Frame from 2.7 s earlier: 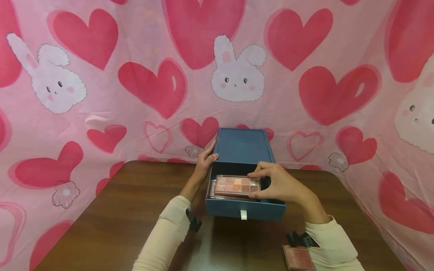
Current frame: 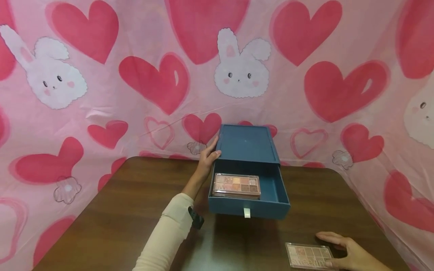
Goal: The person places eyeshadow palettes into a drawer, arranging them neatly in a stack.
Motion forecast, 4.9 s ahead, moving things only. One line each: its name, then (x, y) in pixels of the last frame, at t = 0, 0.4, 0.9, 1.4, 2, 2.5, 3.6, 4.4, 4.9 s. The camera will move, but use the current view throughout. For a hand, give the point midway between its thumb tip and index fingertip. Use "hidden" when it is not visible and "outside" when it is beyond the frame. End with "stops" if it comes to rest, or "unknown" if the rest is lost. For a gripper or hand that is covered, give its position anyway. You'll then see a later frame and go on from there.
beige eyeshadow palette with large lettering: (311, 256) (311, 256) (312, 257) (312, 257) (312, 255) (314, 252) (324, 217) (319, 197) (301, 186)
right hand: (324, 251) (326, 258) (326, 260) (326, 260) (328, 261) (329, 256) (340, 224) (337, 202) (317, 190)

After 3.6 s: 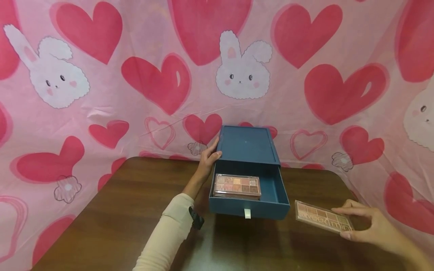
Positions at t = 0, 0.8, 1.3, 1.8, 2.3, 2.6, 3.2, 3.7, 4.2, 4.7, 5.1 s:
beige eyeshadow palette with large lettering: (324, 218) (319, 198) (301, 187) (277, 179) (262, 178) (252, 180) (240, 182) stops
right hand: (340, 225) (337, 203) (317, 191) (291, 183) (274, 182) (264, 182) (251, 185) (250, 186) (260, 180) (261, 224) (242, 225)

